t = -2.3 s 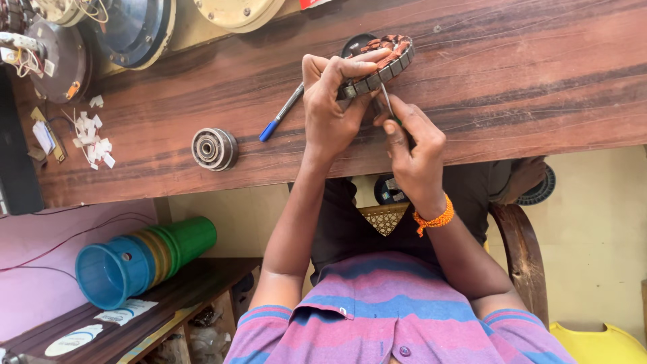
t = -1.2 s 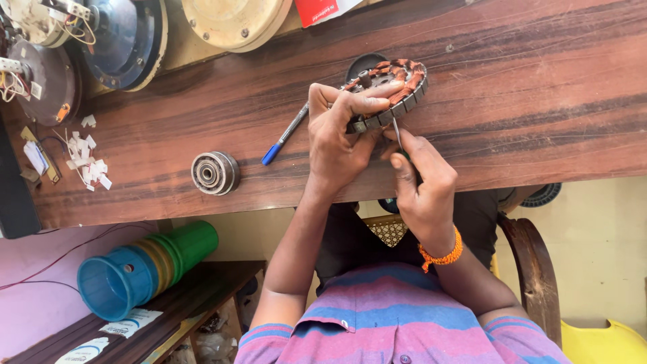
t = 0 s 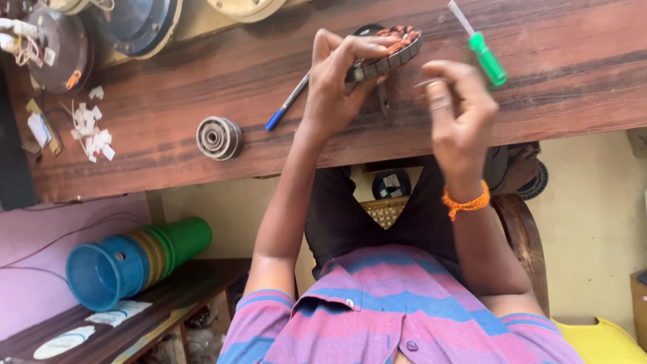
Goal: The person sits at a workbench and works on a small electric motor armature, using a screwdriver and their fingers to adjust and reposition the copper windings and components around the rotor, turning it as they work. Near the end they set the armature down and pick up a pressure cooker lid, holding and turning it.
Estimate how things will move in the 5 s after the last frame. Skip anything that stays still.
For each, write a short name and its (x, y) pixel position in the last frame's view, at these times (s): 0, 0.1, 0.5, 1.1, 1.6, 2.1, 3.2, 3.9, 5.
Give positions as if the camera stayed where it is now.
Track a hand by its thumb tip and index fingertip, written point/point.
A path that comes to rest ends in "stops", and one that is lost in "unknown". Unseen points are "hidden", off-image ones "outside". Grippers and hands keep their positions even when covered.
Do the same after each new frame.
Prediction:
motor armature with copper windings: (385, 54) (385, 54) (384, 53) (376, 49) (369, 59) (376, 53) (386, 49) (381, 47) (389, 47)
left hand: (384, 73)/(382, 51) (384, 75)/(381, 51) (386, 76)/(385, 46) (371, 82)/(374, 85) (379, 82)/(374, 92) (397, 83)/(388, 85) (401, 70)/(390, 37) (379, 74)/(368, 83) (401, 70)/(389, 27)
right hand: (436, 77)/(431, 62) (401, 97)/(399, 85) (400, 92)/(390, 79) (407, 114)/(402, 111) (386, 34)/(384, 34) (412, 8)/(418, 11) (413, 77)/(405, 76) (406, 85)/(410, 82) (438, 35)/(442, 32)

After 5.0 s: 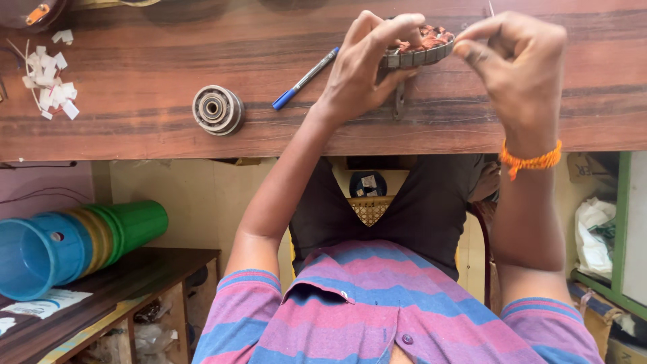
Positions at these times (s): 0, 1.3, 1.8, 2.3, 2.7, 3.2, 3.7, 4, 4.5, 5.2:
motor armature with copper windings: (412, 48) (390, 46) (410, 45) (413, 41) (410, 39) (404, 40) (390, 45) (394, 45) (412, 48) (407, 42)
left hand: (417, 73)/(419, 27) (400, 68)/(390, 73) (420, 71)/(426, 41) (414, 70)/(424, 53) (404, 78)/(421, 76) (405, 70)/(409, 68) (398, 66)/(391, 74) (404, 63)/(395, 75) (426, 71)/(424, 8) (407, 81)/(405, 76)
right hand: (460, 44)/(464, 42) (411, 28)/(413, 29) (449, 23)/(455, 24) (421, 74)/(423, 77) (423, 91)/(425, 90) (414, 96)/(417, 93) (414, 35)/(416, 34) (420, 16)/(415, 13) (447, 51)/(454, 46) (429, 88)/(433, 89)

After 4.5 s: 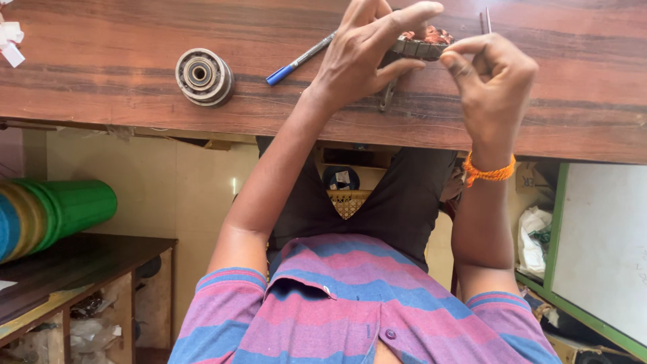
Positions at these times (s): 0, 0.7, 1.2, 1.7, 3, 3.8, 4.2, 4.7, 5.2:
motor armature with copper windings: (414, 43) (409, 38) (399, 35) (417, 37) (409, 35) (415, 37) (417, 42) (408, 34) (400, 32)
left hand: (423, 69)/(433, 5) (403, 77)/(403, 71) (402, 61)/(390, 64) (411, 60)/(407, 53) (407, 67)/(397, 70) (417, 59)/(432, 29) (417, 59)/(426, 24) (404, 67)/(405, 64) (404, 58)/(390, 61)
right hand: (445, 52)/(452, 48) (422, 87)/(426, 89) (422, 25)/(422, 23) (443, 8)/(438, 6) (427, 89)/(430, 86) (444, 12)/(447, 14) (434, 65)/(436, 64) (429, 85)/(435, 86) (424, 12)/(426, 14)

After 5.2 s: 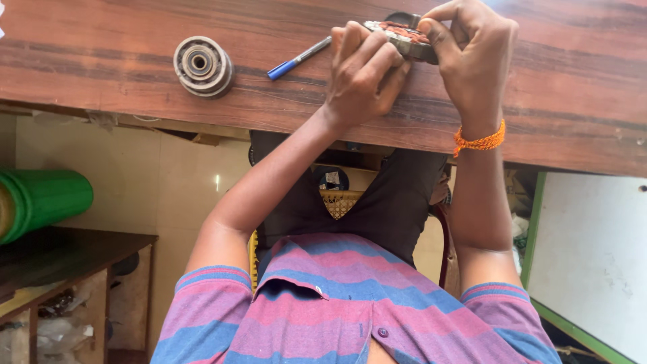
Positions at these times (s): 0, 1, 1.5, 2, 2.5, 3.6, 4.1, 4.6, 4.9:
motor armature with copper windings: (404, 38) (425, 47) (414, 40) (408, 38) (420, 45) (404, 37) (422, 45) stops
left hand: (406, 64)/(393, 67) (411, 72)/(432, 51) (411, 65)/(397, 68) (403, 59)/(394, 58) (422, 64)/(427, 26) (401, 58)/(391, 58) (410, 69)/(419, 48) (413, 58)/(423, 36) (410, 59)/(424, 36)
right hand: (428, 21)/(429, 23) (418, 83)/(415, 84) (428, 75)/(430, 74) (428, 20)/(427, 18) (451, 39)/(460, 42) (429, 34)/(434, 32) (441, 14)/(441, 14) (433, 66)/(440, 67) (411, 87)/(410, 86)

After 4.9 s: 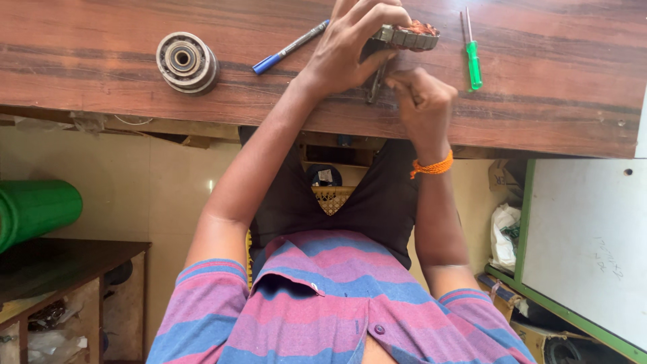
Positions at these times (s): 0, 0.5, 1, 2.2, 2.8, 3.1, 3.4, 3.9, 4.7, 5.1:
motor armature with copper windings: (402, 35) (391, 29) (384, 28) (395, 29) (390, 29) (402, 33) (406, 36) (403, 38) (397, 30) (393, 29)
left hand: (393, 51)/(406, 26) (389, 56)/(374, 65) (384, 51)/(373, 55) (393, 65)/(392, 61) (385, 49)/(375, 50) (392, 53)/(399, 41) (407, 54)/(413, 9) (406, 53)/(414, 26) (398, 70)/(395, 68) (398, 66)/(384, 65)
right hand: (396, 79)/(395, 78) (419, 72)/(422, 70) (405, 6)/(403, 3) (409, 83)/(411, 83) (409, 8)/(409, 10) (418, 4)/(419, 4) (440, 16)/(440, 12) (424, 49)/(431, 49) (399, 95)/(403, 93) (417, 44)/(421, 43)

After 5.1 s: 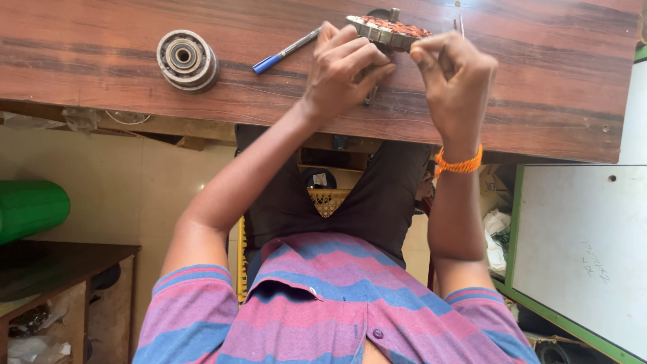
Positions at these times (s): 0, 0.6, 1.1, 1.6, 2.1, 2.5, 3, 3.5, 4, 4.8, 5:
motor armature with copper windings: (390, 31) (393, 34) (391, 34) (403, 43) (400, 37) (393, 33) (384, 32) (400, 33) (405, 44) (383, 33) (383, 33)
left hand: (394, 67)/(381, 66) (401, 58)/(398, 61) (406, 70)/(395, 53) (398, 59)/(408, 16) (394, 65)/(403, 63) (395, 75)/(396, 70) (390, 56)/(378, 60) (409, 63)/(418, 37) (404, 64)/(423, 32) (398, 63)/(390, 66) (392, 54)/(388, 61)
right hand: (413, 46)/(417, 45) (416, 4)/(419, 5) (433, 5)/(435, 9) (452, 74)/(452, 79) (403, 103)/(400, 98) (406, 105)/(404, 100) (412, 16)/(416, 20) (434, 16)/(432, 15) (417, 66)/(415, 64) (415, 39)/(417, 37) (409, 19)/(409, 15)

